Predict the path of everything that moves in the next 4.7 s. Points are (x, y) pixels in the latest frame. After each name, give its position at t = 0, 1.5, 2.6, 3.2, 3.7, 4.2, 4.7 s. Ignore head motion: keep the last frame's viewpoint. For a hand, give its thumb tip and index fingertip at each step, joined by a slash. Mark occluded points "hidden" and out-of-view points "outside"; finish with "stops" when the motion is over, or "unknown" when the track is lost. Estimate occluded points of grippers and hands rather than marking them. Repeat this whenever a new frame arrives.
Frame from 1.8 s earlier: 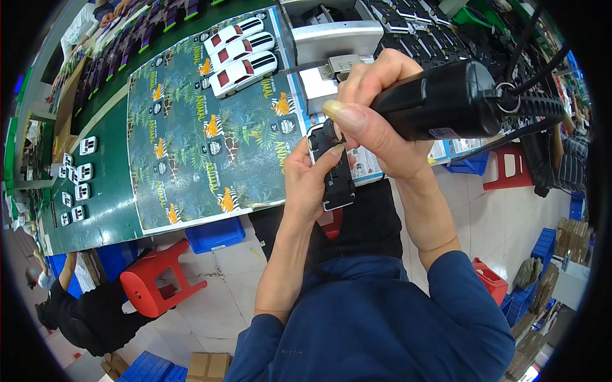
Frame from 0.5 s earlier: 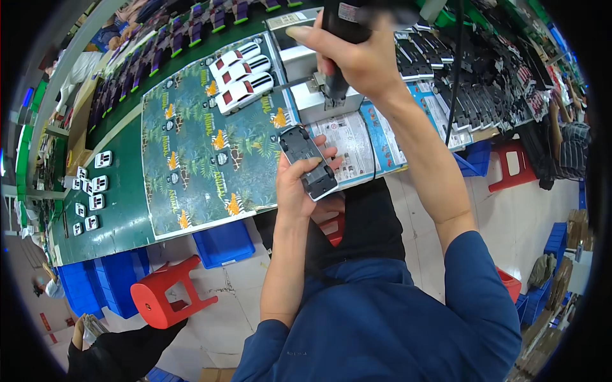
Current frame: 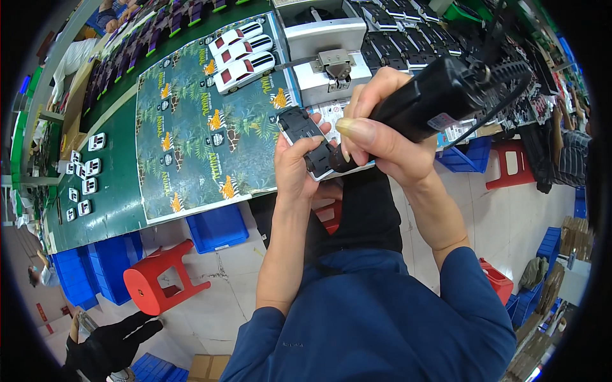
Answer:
black electric screwdriver: (421, 105) (452, 145) (562, 181) (536, 134) (396, 26) (359, 14) (415, 59)
white toy car with black chassis: (308, 142) (196, 157) (93, 188) stops
white toy car with black chassis: hidden hidden (444, 87) (373, 136) (318, 148) (321, 147) (326, 151)
left hand: (317, 141)/(306, 116) (223, 171)/(208, 134) (453, 95)/(432, 76) (371, 125)/(362, 108) (317, 131)/(319, 126) (324, 133)/(324, 124) (332, 134)/(331, 123)
right hand: (348, 131)/(363, 115) (472, 157)/(459, 129) (557, 209)/(562, 179) (543, 133)/(534, 118) (333, 20)/(343, 18) outside/(324, 16) (347, 57)/(351, 56)

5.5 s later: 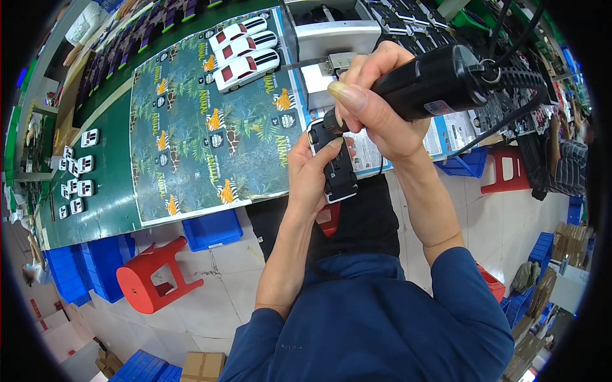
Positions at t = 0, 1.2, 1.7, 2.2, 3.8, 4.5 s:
black electric screwdriver: (416, 88) (446, 79) (426, 130) (424, 118) (565, 202) (545, 154)
white toy car with black chassis: (332, 160) (321, 156) (315, 154) (313, 152) (104, 187) (104, 187)
white toy car with black chassis: hidden hidden hidden hidden (466, 105) (396, 162)
left hand: (339, 144)/(337, 129) (324, 151)/(311, 117) (313, 145)/(309, 115) (313, 142)/(312, 113) (472, 109)/(455, 88) (397, 145)/(389, 131)
right hand: (336, 95)/(359, 91) (413, 62)/(402, 63) (347, 151)/(361, 144) (352, 146)/(370, 133) (560, 225)/(561, 198) (565, 158)/(557, 137)

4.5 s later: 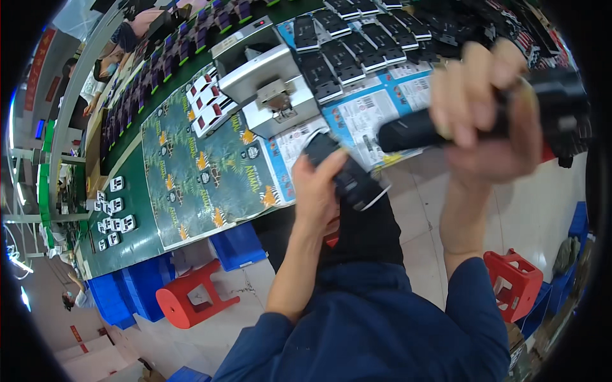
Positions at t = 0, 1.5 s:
black electric screwdriver: (488, 117) (257, 125)
white toy car with black chassis: (345, 171) (282, 184)
left hand: (342, 154)/(335, 141) (284, 166)/(283, 153)
right hand: (529, 110)/(502, 81) (213, 147)/(228, 140)

